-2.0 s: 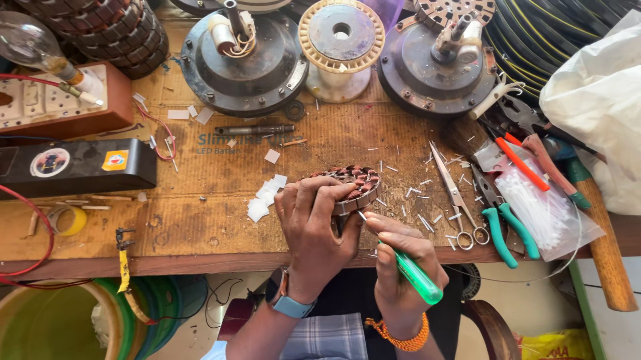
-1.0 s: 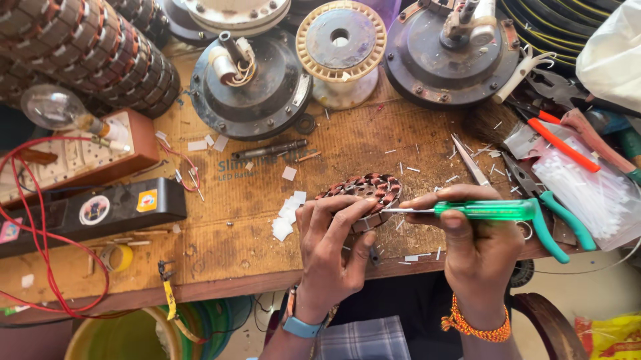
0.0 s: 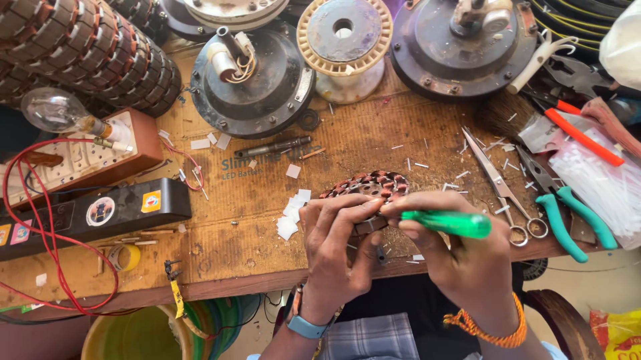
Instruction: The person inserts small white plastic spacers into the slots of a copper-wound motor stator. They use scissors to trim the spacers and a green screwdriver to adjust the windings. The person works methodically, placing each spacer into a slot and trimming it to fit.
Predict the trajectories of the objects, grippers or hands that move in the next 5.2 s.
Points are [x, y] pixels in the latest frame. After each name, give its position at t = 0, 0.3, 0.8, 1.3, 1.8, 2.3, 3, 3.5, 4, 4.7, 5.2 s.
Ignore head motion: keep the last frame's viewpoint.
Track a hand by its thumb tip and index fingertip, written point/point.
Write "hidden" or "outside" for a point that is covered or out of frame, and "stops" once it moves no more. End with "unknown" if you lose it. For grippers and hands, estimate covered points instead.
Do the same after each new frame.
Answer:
copper-wound motor stator: [371, 198] [374, 200] [382, 193] [406, 198] [414, 196] [421, 195] [417, 193] [426, 190] [404, 193] stops
green-handled screwdriver: [437, 221] [451, 192] [471, 179] [533, 235] [523, 249] [530, 253] [502, 263] [531, 262] [456, 142] stops
metal scissors: [501, 187] [501, 187] [501, 187] [501, 187] [501, 187] [501, 187] [501, 187] [501, 187] [501, 187] [501, 187] [506, 201]
small white plastic spacer: [292, 171] [292, 171] [292, 171] [292, 171] [292, 171] [292, 171] [292, 171] [292, 171] [292, 171] [285, 155] [293, 207]
left hand: [380, 233]/[376, 202] [378, 237]/[371, 206] [397, 240]/[391, 192] [398, 229]/[404, 188] [412, 236]/[412, 190] [417, 235]/[435, 186] [406, 218]/[439, 184] [414, 221]/[444, 194] [275, 169]/[287, 155] [280, 157]/[272, 150] [286, 204]/[289, 199]
right hand: [404, 223]/[405, 208] [440, 195]/[418, 188] [452, 191]/[442, 169] [542, 232]/[518, 225] [513, 248]/[508, 224] [505, 249]/[505, 226] [474, 254]/[475, 239] [499, 248]/[499, 235] [517, 172]/[521, 156] [524, 236]/[545, 212] [515, 249]/[528, 212]

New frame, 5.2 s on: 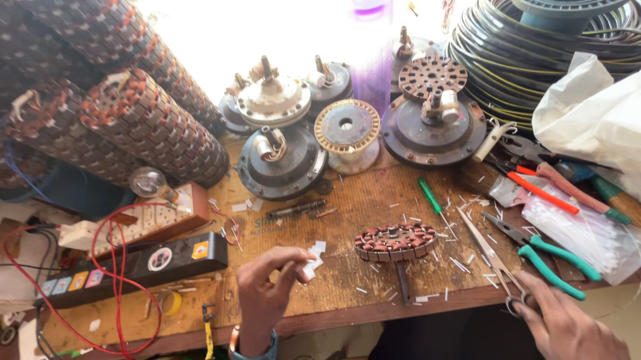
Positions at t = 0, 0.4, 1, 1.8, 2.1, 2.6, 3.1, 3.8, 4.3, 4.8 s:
metal scissors: [496, 262] [518, 311] [471, 353] [465, 351] [496, 348] outside [471, 357] [466, 356] [465, 353] [538, 287]
small white plastic spacer: [309, 262] [336, 284] [457, 320] [445, 312] [446, 308] [457, 319] [461, 320] [453, 314] [452, 313] [432, 310]
left hand: [304, 260]/[306, 255] [334, 285]/[334, 275] [446, 315]/[448, 311] [434, 306]/[437, 306] [434, 309]/[433, 309] [445, 316]/[448, 308] [450, 318]/[453, 313] [446, 309]/[449, 307] [447, 307]/[448, 305] [423, 310]/[419, 308]
right hand: [518, 311]/[521, 274] [527, 338]/[534, 293] outside outside outside outside outside outside outside [527, 330]/[529, 281]

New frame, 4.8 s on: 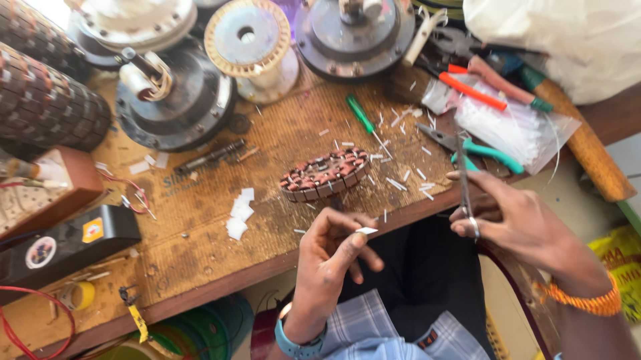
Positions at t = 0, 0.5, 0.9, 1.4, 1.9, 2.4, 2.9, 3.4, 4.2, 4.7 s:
metal scissors: [465, 185] [407, 144] stops
small white plastic spacer: [367, 231] [373, 236] [371, 232] [366, 230] [361, 228] [369, 214] [382, 222] [358, 240] [369, 240] [361, 244]
left hand: [359, 232]/[356, 230] [367, 236]/[365, 233] [363, 234]/[364, 229] [365, 229]/[364, 228] [356, 229]/[351, 229] [361, 218]/[359, 209] [377, 222]/[376, 217] [354, 244]/[352, 237] [368, 238]/[355, 246] [361, 249]/[352, 243]
right hand: [456, 226]/[457, 180] [392, 241]/[385, 217] [381, 235]/[380, 221] [373, 233]/[377, 228] [366, 230]/[366, 218] [371, 209]/[372, 206] [385, 221]/[389, 209] [361, 243]/[366, 238] [374, 243]/[371, 232] [361, 245]/[367, 232]

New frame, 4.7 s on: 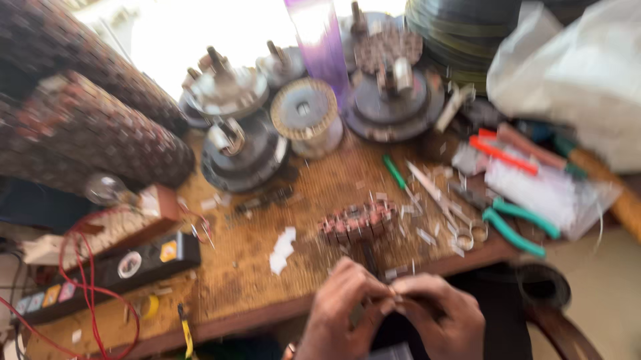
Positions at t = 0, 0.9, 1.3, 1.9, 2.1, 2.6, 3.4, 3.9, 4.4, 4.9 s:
copper-wound motor stator: [358, 222] [358, 222] [369, 227] [364, 233] [366, 231] [368, 228] [368, 233] [371, 232] stops
small white plastic spacer: [395, 296] [399, 313] [414, 265] [388, 232] [392, 234] [385, 230] [396, 237] stops
left hand: [393, 300]/[384, 293] [389, 320]/[393, 300] [369, 238]/[373, 202] [379, 248]/[374, 209] [381, 248]/[375, 211] [377, 244]/[379, 209] [380, 249]/[383, 199] [381, 247]/[386, 206] stops
right hand: [396, 298]/[402, 285] [408, 309]/[406, 306] [420, 264]/[422, 259] [394, 231]/[400, 226] [396, 232]/[402, 227] [395, 232]/[393, 223] [406, 240]/[408, 229] stops

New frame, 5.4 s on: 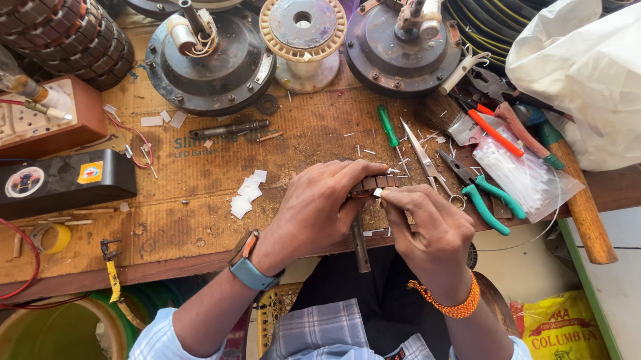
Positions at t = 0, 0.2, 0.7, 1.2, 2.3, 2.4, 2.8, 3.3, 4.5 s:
copper-wound motor stator: [367, 186] [357, 189] [360, 195] [366, 181] [338, 221] [337, 218] [335, 218] [340, 216] [348, 183]
small white plastic spacer: [378, 192] [372, 194] [372, 205] [378, 184] [353, 239] [352, 235] [346, 237] hidden hidden
left hand: [364, 200]/[386, 165] [367, 208]/[384, 154] [367, 211]/[378, 177] [367, 193]/[373, 170] [357, 254]/[342, 210] [356, 245]/[339, 204] [351, 241]/[327, 207] [354, 237]/[330, 212] [338, 204]/[345, 179]
right hand: [387, 198]/[388, 190] [384, 200]/[384, 189] [387, 213]/[382, 201] [393, 199]/[382, 181] [352, 244]/[358, 207] [353, 241]/[356, 202] [348, 235]/[355, 199] [352, 233]/[361, 194] [476, 237]/[462, 231]

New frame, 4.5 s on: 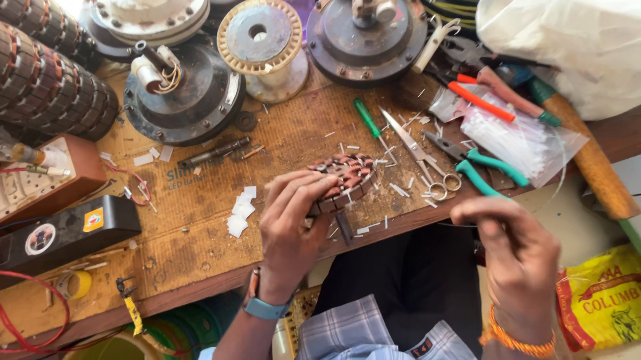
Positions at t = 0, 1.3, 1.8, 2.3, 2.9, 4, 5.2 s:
copper-wound motor stator: [339, 183] [315, 169] [319, 167] [326, 164] [319, 169] stops
metal scissors: [418, 154] [418, 154] [418, 154] [418, 154] [418, 154] [448, 200] [406, 278]
small white plastic spacer: hidden hidden hidden hidden hidden [246, 229] [390, 245]
left hand: [330, 207]/[328, 181] [319, 197]/[300, 165] [318, 192]/[306, 155] [326, 196]/[314, 156] [240, 204]/[232, 186] [247, 227]/[245, 221] [383, 240]/[386, 235]

